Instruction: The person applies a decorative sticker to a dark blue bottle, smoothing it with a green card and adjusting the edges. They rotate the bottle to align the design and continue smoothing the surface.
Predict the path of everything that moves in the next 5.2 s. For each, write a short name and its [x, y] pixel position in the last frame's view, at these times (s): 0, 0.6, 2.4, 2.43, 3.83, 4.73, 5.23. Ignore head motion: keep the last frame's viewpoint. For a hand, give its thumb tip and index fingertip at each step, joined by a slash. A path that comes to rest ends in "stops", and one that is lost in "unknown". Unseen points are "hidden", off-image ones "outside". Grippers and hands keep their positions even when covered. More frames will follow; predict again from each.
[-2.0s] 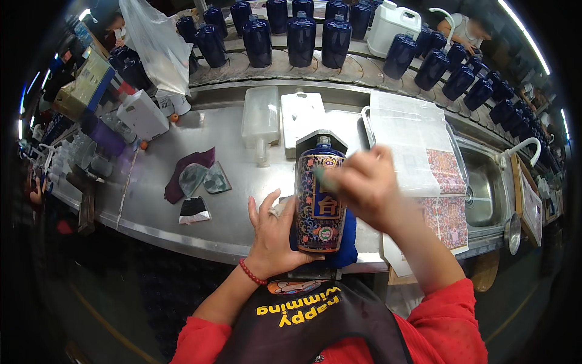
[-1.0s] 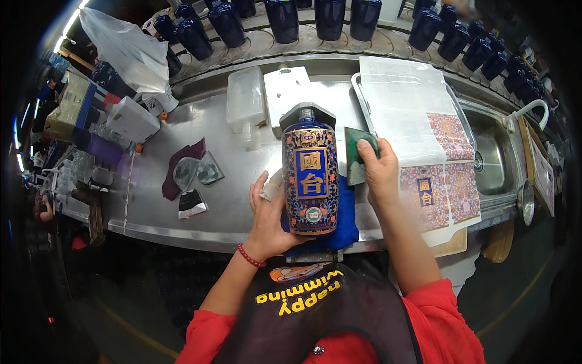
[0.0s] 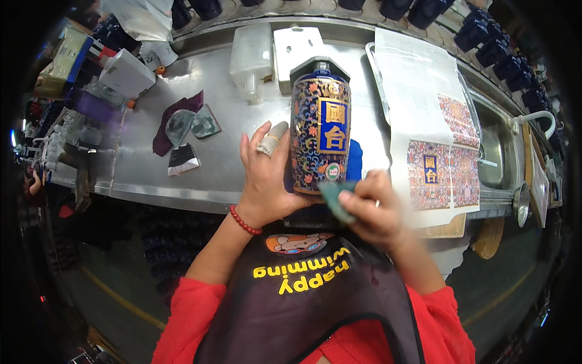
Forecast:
green squeegee card: [338, 198] [373, 166] [362, 116] [361, 116] [316, 192] [353, 190] [320, 223]
left hand: [322, 200]/[290, 129] [338, 208]/[312, 137] [329, 144]/[311, 83] [328, 144]/[310, 83] [274, 188]/[280, 139] [316, 206]/[300, 160] [324, 193]/[288, 137]
right hand: [347, 214]/[344, 201] [379, 157]/[377, 151] [365, 102]/[362, 87] [363, 101]/[360, 86] [337, 203]/[323, 190] [356, 213]/[353, 196] [336, 200]/[326, 185]

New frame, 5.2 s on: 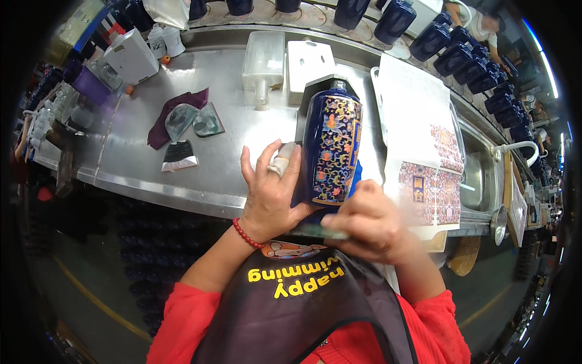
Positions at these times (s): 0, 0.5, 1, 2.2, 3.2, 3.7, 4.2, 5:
green squeegee card: [326, 231] [364, 184] [368, 158] [359, 134] [379, 157] [377, 160] [341, 150] [375, 105]
left hand: [323, 204]/[295, 147] [327, 207]/[300, 147] [330, 206]/[300, 151] [325, 209]/[301, 153] [349, 186]/[336, 113] [351, 152]/[354, 97] [336, 213]/[333, 166] [327, 210]/[328, 169]
right hand: [339, 211]/[336, 195] [368, 169]/[368, 165] [372, 148]/[373, 131] [361, 120]/[360, 105] [382, 148]/[383, 136] [382, 150]/[385, 140] [360, 155]/[355, 138] [360, 119]/[364, 106]

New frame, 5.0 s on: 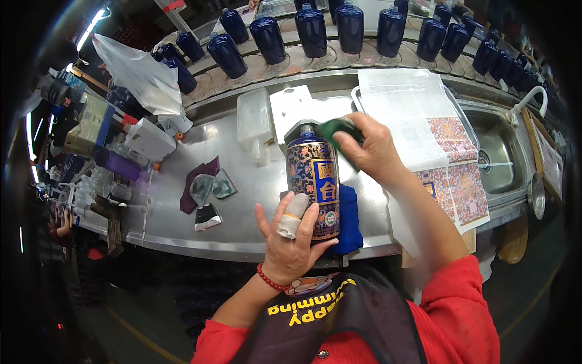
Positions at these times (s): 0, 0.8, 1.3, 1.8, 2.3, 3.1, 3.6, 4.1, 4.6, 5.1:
dark blue bottle with floral label: [314, 185] [311, 185] [311, 185] [310, 184] [308, 186] [300, 189] [296, 192] [298, 193] [300, 194] [308, 190]
green squeegee card: [338, 136] [354, 166] [355, 189] [347, 210] hidden hidden hidden hidden hidden hidden
floral sticker with gold characters: [451, 139] [451, 139] [451, 139] [451, 139] [451, 139] [451, 139] [451, 139] [442, 113] [446, 111] [430, 91]
left hand: [332, 241]/[316, 207] [326, 243]/[297, 198] [329, 239]/[299, 192] [311, 236]/[302, 204] [316, 236]/[292, 199] [303, 245]/[276, 209] [297, 245]/[270, 210] [298, 245]/[274, 212] [303, 246]/[281, 215] [315, 244]/[287, 206]
right hand: [328, 156]/[329, 141] [345, 158]/[344, 145] [350, 180]/[352, 166] [347, 201]/[347, 186] [451, 145]/[440, 133] [495, 159]/[493, 159] [466, 131]/[449, 122] [451, 106]/[444, 100] [450, 98]/[454, 94] [437, 74]/[441, 74]

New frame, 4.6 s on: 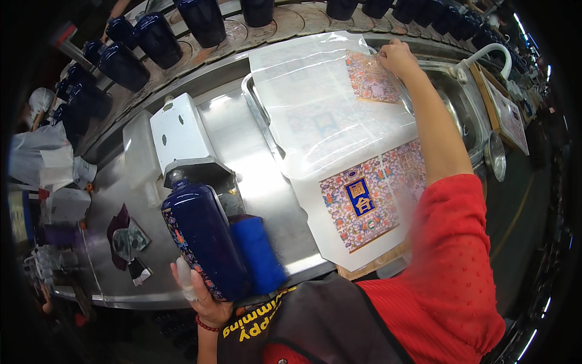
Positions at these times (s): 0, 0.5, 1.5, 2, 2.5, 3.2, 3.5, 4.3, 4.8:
dark blue bottle with floral label: [204, 238] [208, 235] [218, 224] [223, 220] stops
floral sticker with gold characters: [373, 78] [342, 71] [195, 287] [194, 352] [213, 265] [227, 244] [224, 243] [223, 245] [213, 242]
left hand: [228, 287]/[191, 269] [237, 287]/[191, 263] [242, 287]/[188, 240] [172, 275]/[182, 263] [182, 203]/[185, 207] [185, 186]/[188, 192] [186, 185]/[189, 193] [179, 181]/[183, 184] outside
right hand: [378, 59]/[383, 54] [356, 37]/[363, 35] [286, 107]/[302, 94] [215, 268]/[225, 250] [240, 188]/[243, 189] [245, 185]/[239, 184] [242, 188]/[243, 188] [243, 179]/[237, 177] [243, 175]/[239, 171]

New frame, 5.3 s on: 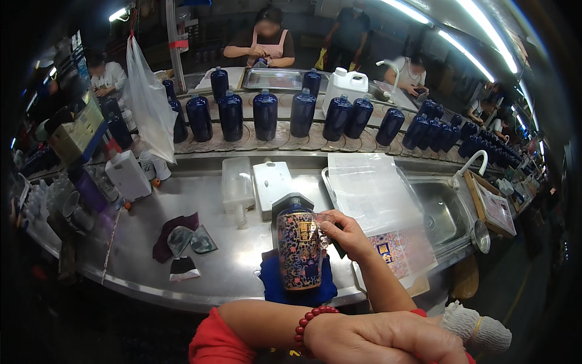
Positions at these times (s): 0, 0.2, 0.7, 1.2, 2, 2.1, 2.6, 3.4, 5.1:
dark blue bottle with floral label: [299, 247] [299, 247] [299, 247] [299, 247] [304, 249] [307, 250] [305, 249] [311, 249] [305, 248]
green squeegee card: [339, 248] [339, 249] [338, 250] [333, 248] [350, 249] [354, 248] [359, 243] [357, 243] [346, 255]
floral sticker with gold characters: [302, 248] [301, 249] [300, 248] [295, 246] [306, 251] [308, 250] [309, 249] [312, 246] [314, 249]
right hand: [322, 224]/[315, 223] [321, 225]/[316, 224] [319, 225]/[317, 226] [315, 224]/[313, 224] [333, 223]/[325, 221] [336, 222]/[329, 220] [340, 218]/[333, 216] [340, 218]/[333, 216] [331, 234]/[325, 239]

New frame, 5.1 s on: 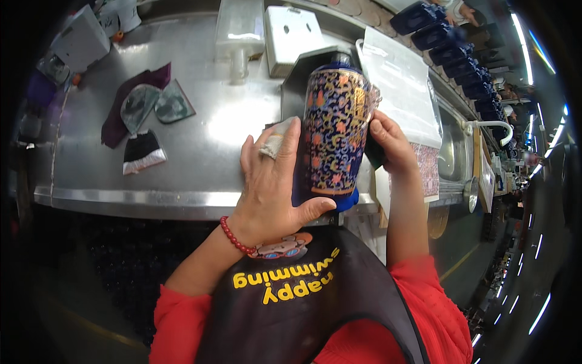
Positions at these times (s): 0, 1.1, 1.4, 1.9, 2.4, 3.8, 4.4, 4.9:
dark blue bottle with floral label: [335, 127] [340, 123] [339, 121] [339, 123] [337, 122] [305, 123] [305, 127] [304, 128]
green squeegee card: [375, 151] hidden hidden hidden hidden [353, 182] hidden hidden
floral sticker with gold characters: [339, 130] [334, 132] [335, 130] [334, 132] [338, 129] [325, 130] [331, 133] [330, 132]
left hand: [334, 204]/[292, 119] [337, 191]/[297, 121] [332, 191]/[298, 123] [334, 195]/[293, 126] [336, 194]/[316, 125] [323, 178]/[314, 115] [328, 177]/[303, 99] [329, 177]/[304, 98]
right hand: [370, 121]/[355, 122] [352, 179]/[360, 141] [353, 181]/[359, 144] [352, 178]/[360, 137] [352, 175]/[359, 134] [326, 209]/[337, 173] [357, 135]/[370, 96] [348, 128]/[359, 90]

